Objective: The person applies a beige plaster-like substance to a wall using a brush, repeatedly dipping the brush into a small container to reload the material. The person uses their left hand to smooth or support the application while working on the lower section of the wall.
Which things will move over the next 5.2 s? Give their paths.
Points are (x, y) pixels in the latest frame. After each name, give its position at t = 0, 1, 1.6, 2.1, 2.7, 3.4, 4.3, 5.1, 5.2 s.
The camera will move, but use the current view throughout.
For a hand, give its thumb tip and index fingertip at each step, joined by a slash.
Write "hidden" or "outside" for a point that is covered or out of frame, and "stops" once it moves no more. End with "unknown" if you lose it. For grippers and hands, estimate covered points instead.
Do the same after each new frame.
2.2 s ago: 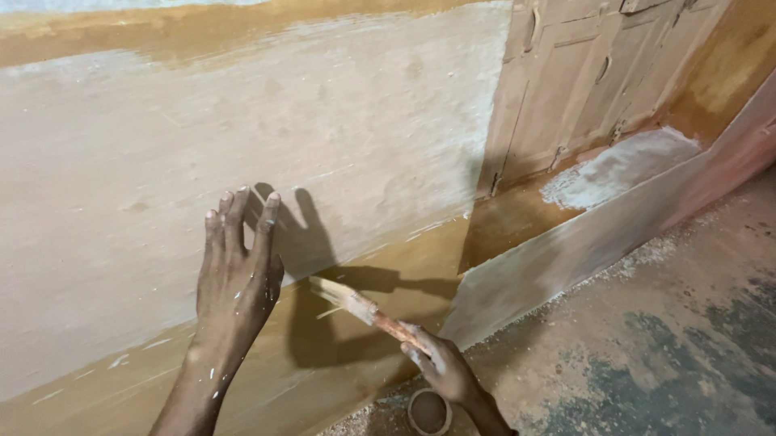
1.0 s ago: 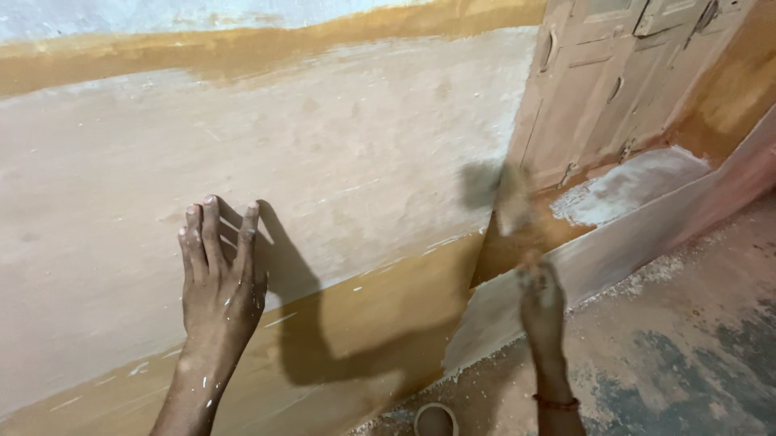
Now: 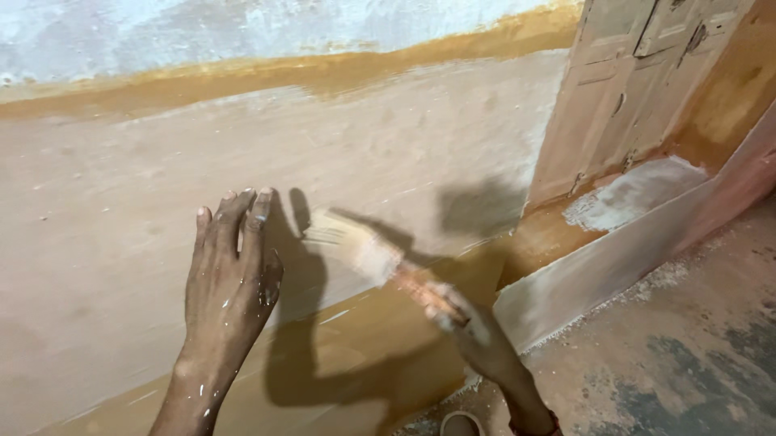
wide paintbrush with orange handle: (382, 263) (463, 259) (349, 333) (381, 283) (476, 279) (482, 272) (413, 279) (372, 283) (355, 273)
left hand: (263, 264)/(264, 191) (212, 314)/(209, 237) (206, 298)/(186, 234) (164, 308)/(156, 235) (151, 323)/(151, 255) (156, 319)/(146, 247) outside outside outside
right hand: (442, 307)/(439, 282) (484, 318)/(484, 310) (398, 382)/(396, 350) (402, 346)/(406, 320) (475, 330)/(482, 328) (463, 330)/(481, 314) (405, 354)/(420, 323) (361, 350)/(376, 316) (345, 333)/(362, 300)

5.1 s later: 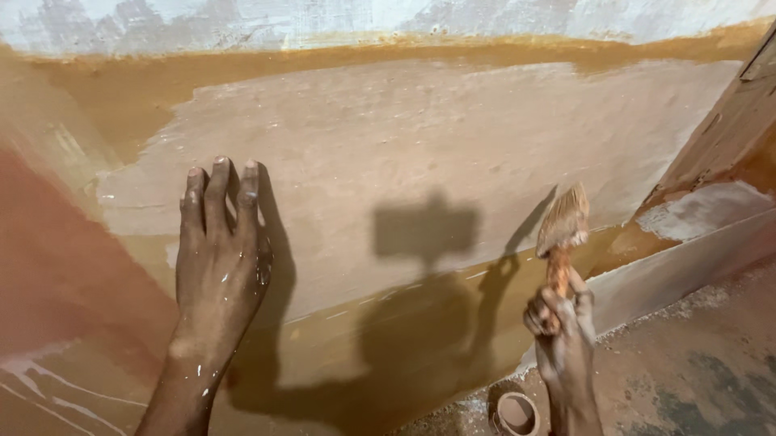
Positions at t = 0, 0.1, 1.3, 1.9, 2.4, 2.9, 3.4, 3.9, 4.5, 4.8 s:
wide paintbrush with orange handle: (559, 242) (549, 231) (267, 271) (490, 227) (433, 265) (323, 336) (494, 283) (366, 341) (493, 269) (509, 256)
left hand: (248, 228)/(247, 167) (250, 228)/(248, 166) (228, 252)/(223, 254) (241, 240)/(235, 172) (250, 273)/(246, 203) (265, 277)/(250, 215) (255, 293)/(251, 232) (326, 283)/(328, 222) (350, 274)/(361, 206) (383, 257)/(399, 191)
right hand: (547, 297)/(557, 271) (538, 280)/(548, 256) (350, 338)/(324, 297) (490, 275)/(490, 255) (475, 319)/(466, 295) (373, 376)/(367, 362) (515, 346)/(511, 333) (424, 385)/(415, 373) (520, 322)/(511, 314) (554, 306)/(545, 294)

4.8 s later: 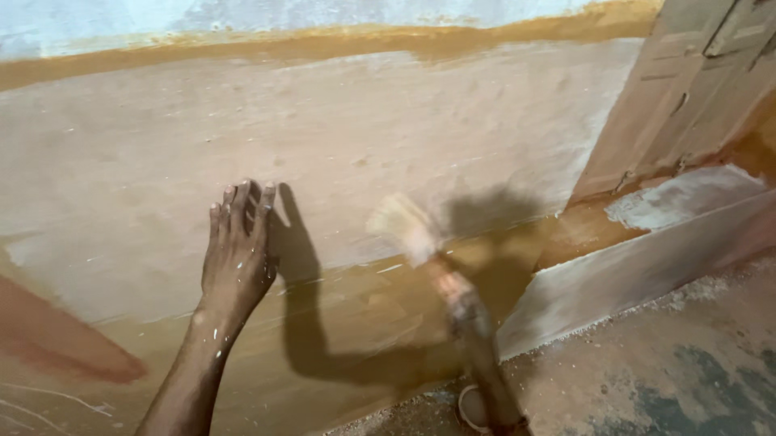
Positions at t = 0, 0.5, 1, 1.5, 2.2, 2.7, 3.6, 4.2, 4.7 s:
wide paintbrush with orange handle: (422, 248) (430, 257) (470, 263) (611, 357) (485, 415) (478, 421) (490, 420) (498, 419) (504, 429)
left hand: (263, 252)/(266, 187) (269, 252)/(271, 185) (220, 275)/(219, 209) (328, 321)/(324, 280) (412, 402)/(419, 371) outside/(410, 419) outside outside outside
right hand: (461, 299)/(459, 287) (443, 296)/(440, 290) (491, 312)/(482, 312) (602, 406)/(607, 386) (493, 415)/(496, 414) (475, 413)/(481, 407) (495, 424)/(500, 424) (507, 427)/(512, 425) (507, 428)/(515, 430)

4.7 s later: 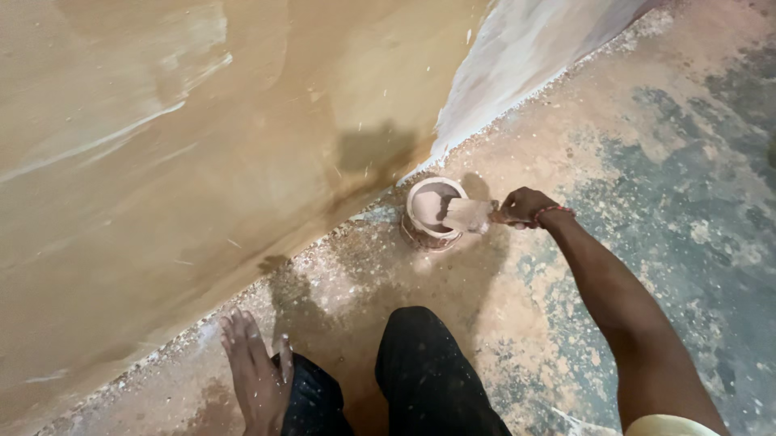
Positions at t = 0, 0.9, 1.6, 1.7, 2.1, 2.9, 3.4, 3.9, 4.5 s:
wide paintbrush with orange handle: (480, 216) (609, 169) (593, 181) (566, 159) (505, 66) (525, 35) (278, 205) (529, 62) (551, 8)
left hand: (284, 327)/(244, 297) (170, 86)/outside (143, 118)/outside (186, 141)/outside (256, 112)/outside (234, 112)/(200, 42) (205, 95)/(181, 26) (249, 137)/(225, 63) (248, 128)/(232, 8)
right hand: (486, 212)/(495, 214) (643, 254)/(640, 217) (623, 260)/(625, 236) (589, 240)/(590, 218) (501, 145)/(497, 130) (513, 103)/(514, 92) (442, 139)/(437, 138) (528, 114)/(521, 105) (541, 60)/(536, 42)

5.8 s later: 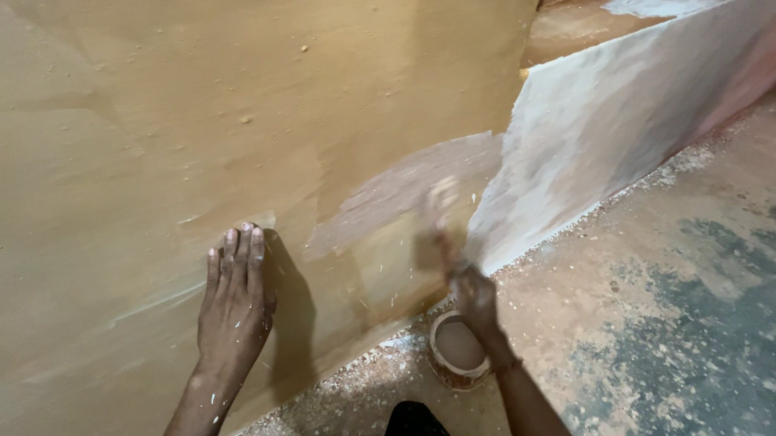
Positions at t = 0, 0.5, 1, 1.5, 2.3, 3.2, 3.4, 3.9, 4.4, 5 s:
wide paintbrush with orange handle: (440, 224) (471, 223) (392, 294) (509, 262) (460, 361) (550, 355) (583, 322) (517, 161) (396, 190) (408, 178)
left hand: (266, 292)/(254, 230) (263, 300)/(251, 236) (273, 302)/(264, 238) (291, 302)/(270, 247) (382, 397)/(367, 344) (374, 430)/(359, 376) (351, 374)/(349, 320) (261, 182)/(280, 120) (255, 182)/(268, 110) (250, 199)/(255, 114)
right hand: (455, 272)/(448, 263) (500, 266)/(493, 259) (435, 311)/(424, 309) (533, 291)/(531, 284) (468, 361)/(461, 352) (615, 383)/(599, 372) (640, 362)/(627, 346) (528, 222)/(523, 204) (446, 270)/(430, 264) (444, 227)/(426, 224)

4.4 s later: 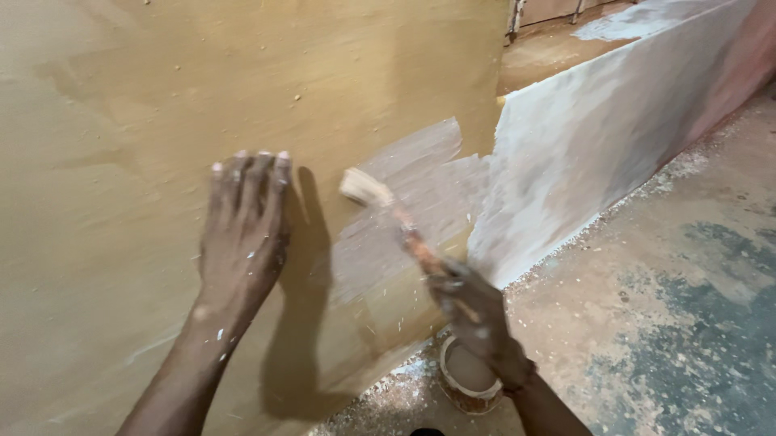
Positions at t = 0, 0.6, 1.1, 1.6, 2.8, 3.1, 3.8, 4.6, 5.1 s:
wide paintbrush with orange handle: (394, 218) (405, 206) (519, 170) (454, 218) (537, 143) (385, 223) (395, 249) (350, 311) (383, 300)
left hand: (266, 220)/(275, 157) (262, 236)/(264, 161) (266, 252)/(264, 187) (263, 250)/(263, 193) (270, 246)/(266, 198) (265, 240)/(266, 191) (231, 294)/(248, 229) (195, 334)/(207, 265) (197, 349)/(197, 288)
right hand: (446, 289)/(431, 285) (442, 250)/(425, 247) (533, 210)/(525, 198) (497, 264)/(486, 261) (545, 179)/(539, 165) (443, 271)/(432, 258) (429, 306)/(418, 294) (367, 359)/(353, 346) (408, 343)/(402, 322)

